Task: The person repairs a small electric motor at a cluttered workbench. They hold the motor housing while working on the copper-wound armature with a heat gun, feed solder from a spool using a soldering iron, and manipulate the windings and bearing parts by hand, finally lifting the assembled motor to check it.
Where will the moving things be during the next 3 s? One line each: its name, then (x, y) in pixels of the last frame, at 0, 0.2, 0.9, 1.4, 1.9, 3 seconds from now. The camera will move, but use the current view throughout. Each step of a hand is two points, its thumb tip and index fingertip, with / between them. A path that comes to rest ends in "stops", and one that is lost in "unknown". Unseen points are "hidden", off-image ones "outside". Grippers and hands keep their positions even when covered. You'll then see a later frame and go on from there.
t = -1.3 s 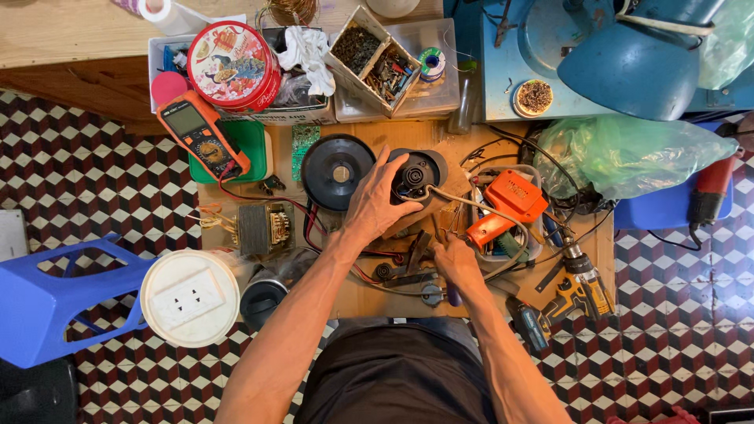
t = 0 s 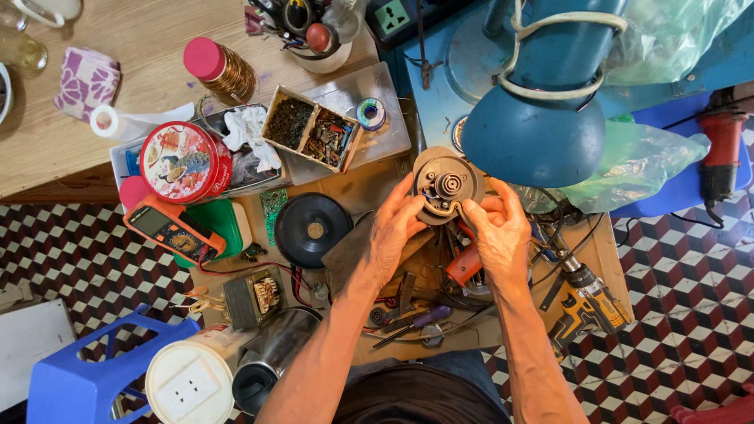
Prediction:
left hand: (421, 198)/(415, 174) (435, 203)/(415, 169) (431, 197)/(412, 165) (414, 187)/(416, 171) (419, 199)/(416, 177) (413, 205)/(410, 189)
right hand: (467, 203)/(486, 177) (464, 202)/(480, 175) (457, 196)/(456, 183) (456, 197)/(460, 179) (434, 202)/(470, 153) (428, 210)/(465, 172)

